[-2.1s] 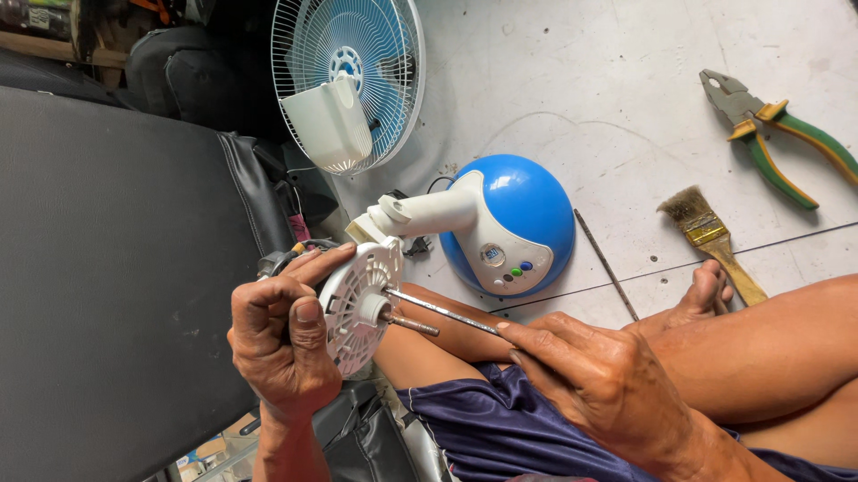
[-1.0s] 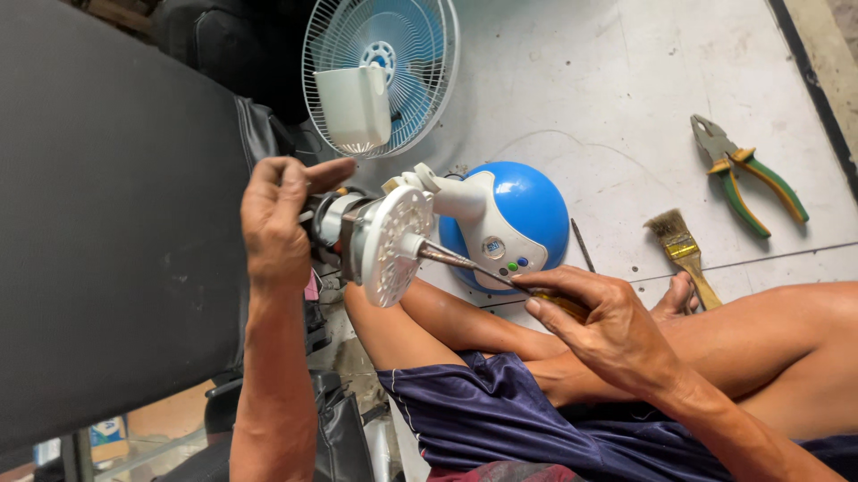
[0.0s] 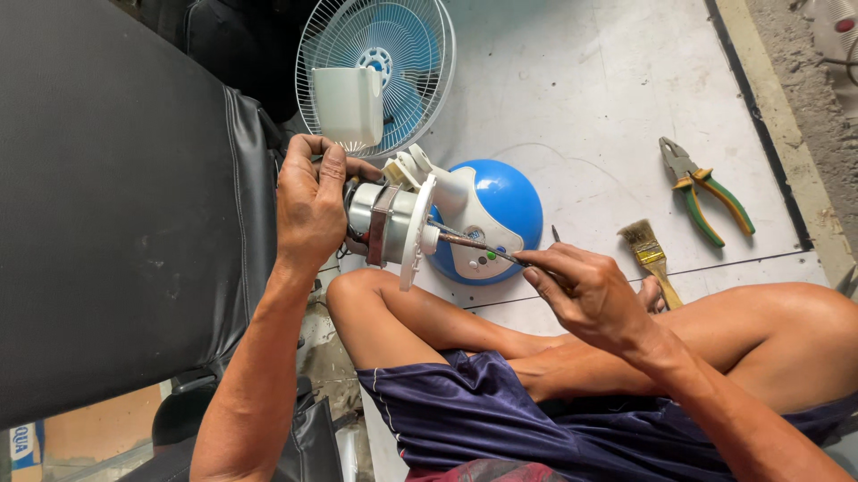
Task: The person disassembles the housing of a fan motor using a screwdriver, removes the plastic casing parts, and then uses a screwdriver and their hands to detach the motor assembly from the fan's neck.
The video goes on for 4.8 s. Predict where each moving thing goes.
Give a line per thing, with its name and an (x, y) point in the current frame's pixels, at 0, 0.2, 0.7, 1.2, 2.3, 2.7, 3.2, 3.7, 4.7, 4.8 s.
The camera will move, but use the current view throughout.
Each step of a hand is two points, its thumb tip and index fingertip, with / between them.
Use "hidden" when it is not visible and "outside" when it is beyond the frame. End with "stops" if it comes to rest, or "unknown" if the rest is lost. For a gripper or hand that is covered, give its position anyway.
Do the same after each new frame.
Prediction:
blue and white table fan body with exposed motor: (418, 208) (419, 210) (419, 204) (415, 205) (396, 217) (389, 221) (387, 220) (393, 219) stops
orange-handled screwdriver: (523, 264) (520, 255) (517, 250) (519, 240) (521, 240) (513, 234) (507, 237) (514, 244) (525, 248) (524, 244)
left hand: (337, 143)/(345, 150) (337, 138)/(344, 146) (342, 137)/(348, 145) (246, 231)/(250, 232) (426, 231)/(424, 241) (423, 224)/(419, 235) (421, 229)/(418, 243) (424, 232)/(419, 239) (415, 225)/(420, 235) (415, 225)/(421, 237)
right hand: (528, 266)/(513, 256) (529, 262)/(511, 251) (517, 250)/(506, 237) (517, 241)/(514, 236) (503, 235)/(495, 234) (498, 230)/(490, 229) (483, 229)/(476, 227) stops

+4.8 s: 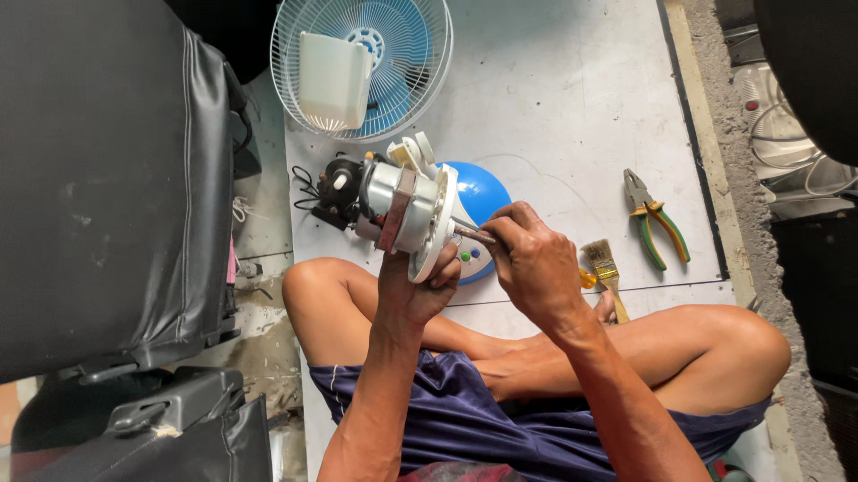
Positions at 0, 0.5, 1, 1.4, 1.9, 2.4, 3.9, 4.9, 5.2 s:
left hand: (414, 219)/(422, 231) (408, 221)/(415, 235) (409, 230)/(416, 241) (405, 228)/(416, 241) (401, 231)/(417, 242) (403, 232)/(420, 238) (416, 216)/(423, 228) (427, 211)/(440, 219) (446, 232)/(449, 235)
right hand: (481, 234)/(484, 232) (478, 235)/(482, 231) (478, 236)/(481, 234) (479, 240)/(478, 237) (484, 236)/(483, 234) (486, 231)/(481, 230) (467, 231)/(464, 225) (478, 231)/(469, 232) (475, 240)/(467, 236)

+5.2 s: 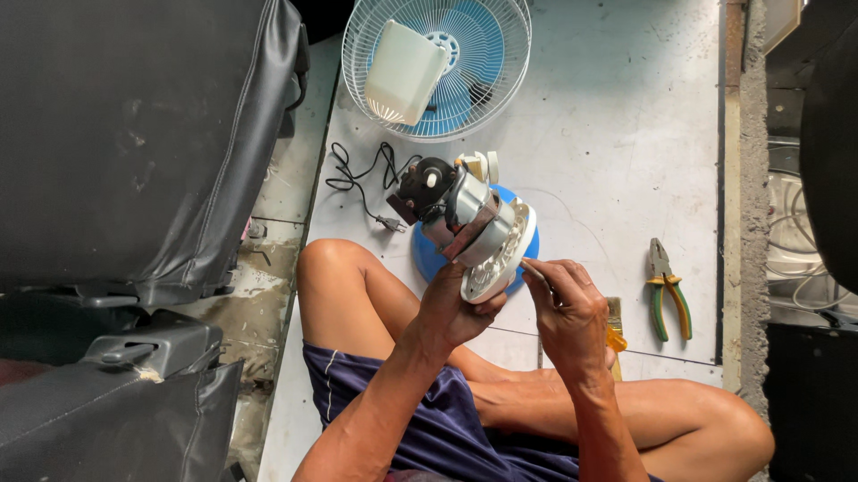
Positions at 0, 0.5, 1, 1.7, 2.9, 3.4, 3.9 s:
orange-handled screwdriver: (570, 303) (573, 312) (602, 330) (626, 325) (615, 349) (613, 352) (635, 269)
round white vented motor cover: (500, 254) (503, 252) (528, 269) (554, 322) (544, 340) (553, 300) (582, 222)
left hand: (492, 252)/(496, 257) (491, 246)/(491, 255) (517, 250)/(525, 266) (539, 290)/(548, 295) (484, 316)/(501, 306) (474, 305)/(490, 294) (412, 274)/(426, 273)
right hand: (526, 269)/(519, 263) (540, 277)/(533, 268) (578, 295)/(574, 285) (592, 304)/(595, 286) (585, 325)/(582, 301) (586, 292)/(587, 275) (614, 217)/(618, 209)

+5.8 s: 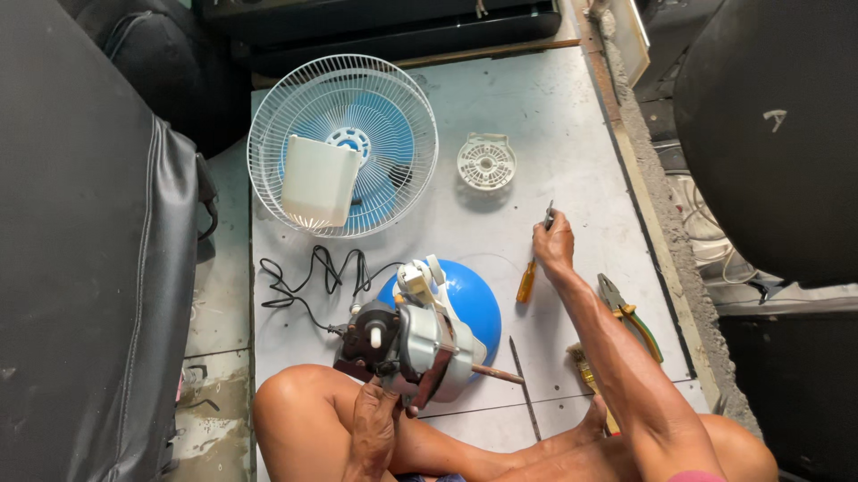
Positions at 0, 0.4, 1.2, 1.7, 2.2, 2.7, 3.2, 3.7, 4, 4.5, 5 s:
blue and white table fan body with exposed motor: hidden (426, 350) (433, 337) (433, 337) (433, 337) (448, 340) (430, 335) (429, 332) (431, 334) (417, 348) (422, 333)
orange-handled screwdriver: (536, 261) (540, 295) (549, 329) (549, 342) stops
right hand: (540, 223)/(547, 209) (538, 263)/(539, 247) (531, 344)/(530, 333) (511, 444)/(503, 426) (528, 374)/(521, 370) (507, 194)/(506, 190) (495, 168)/(495, 166) (492, 204)/(486, 200) (512, 393)/(534, 304) (412, 389)/(451, 303) (400, 373)/(445, 265)

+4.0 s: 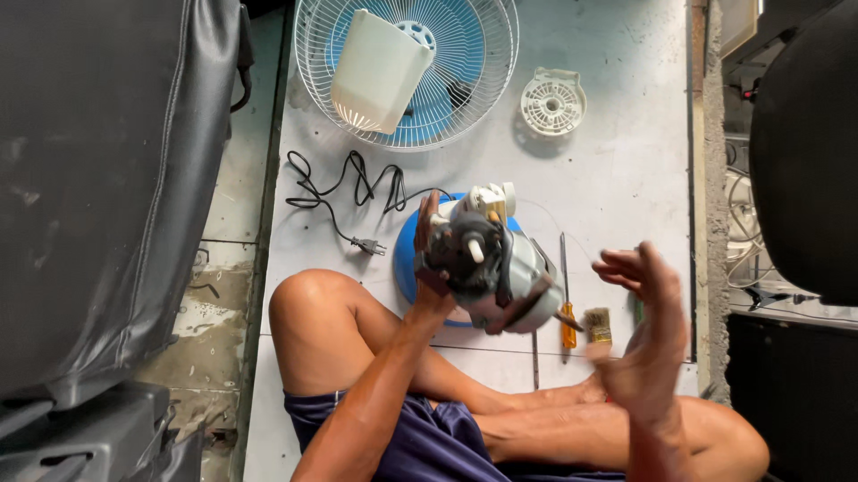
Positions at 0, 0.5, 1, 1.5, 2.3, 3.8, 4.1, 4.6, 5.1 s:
blue and white table fan body with exposed motor: (480, 261) (480, 268) (488, 253) (482, 244) (482, 238) (522, 228) (550, 275) (558, 271) (570, 317)
black power cord with plug: (346, 191) (346, 191) (346, 191) (346, 191) (346, 191) (346, 191) (346, 191) (346, 191) (454, 274)
left hand: (466, 266)/(439, 228) (490, 243)/(473, 205) (479, 250)/(465, 211) (494, 242)/(465, 211) (505, 244)/(457, 196) (550, 235)/(542, 194) (588, 305)/(609, 234) (615, 253)/(589, 222) (525, 236)/(552, 151)
right hand: (589, 329)/(627, 246) (474, 306)/(557, 221) (473, 286)/(559, 179) (459, 254)/(546, 156) (629, 326)/(655, 258) (553, 356)/(584, 318) (507, 321)/(569, 247) (482, 311)/(529, 251) (460, 309)/(475, 258)

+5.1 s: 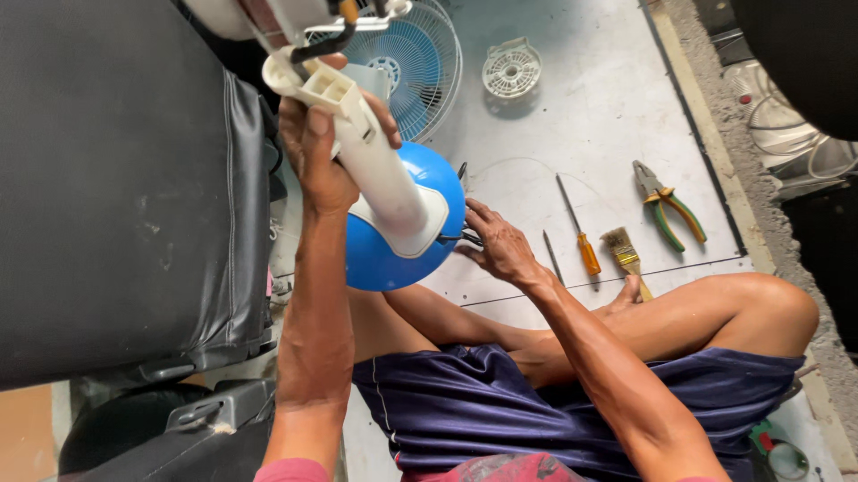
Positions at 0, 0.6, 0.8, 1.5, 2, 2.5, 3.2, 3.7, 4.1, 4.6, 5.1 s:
blue and white table fan body with exposed motor: (362, 147) (290, 152) (298, 144) (399, 152) (416, 150) (415, 163) (396, 198) (393, 201) (350, 207) (342, 204) (364, 197)
orange-handled screwdriver: (579, 233) (579, 233) (579, 233) (579, 233) (579, 233) (579, 233) (579, 233) (589, 258) (579, 262) (409, 124) (319, 105)
black power cord with plug: (465, 234) (430, 222) (432, 235) (501, 197) (533, 200) (537, 213) (531, 239) stops
left hand: (318, 110)/(343, 64) (264, 156)/(284, 113) (300, 162)/(300, 120) (371, 143)/(375, 131) (397, 131)/(429, 131) (396, 142)/(420, 136) (379, 184)/(371, 165) (354, 189)/(358, 164) (316, 249)/(265, 197) (432, 190)/(316, 134) (414, 179)/(315, 138)
right hand: (457, 252)/(454, 204) (459, 209)/(416, 189) (434, 218)/(422, 213) (551, 184)/(548, 188) (594, 179)/(594, 182) (599, 210)/(602, 202) (580, 260)/(589, 252) (599, 278)/(610, 274) (587, 262)/(598, 246) (432, 104)/outside (292, 59)/outside

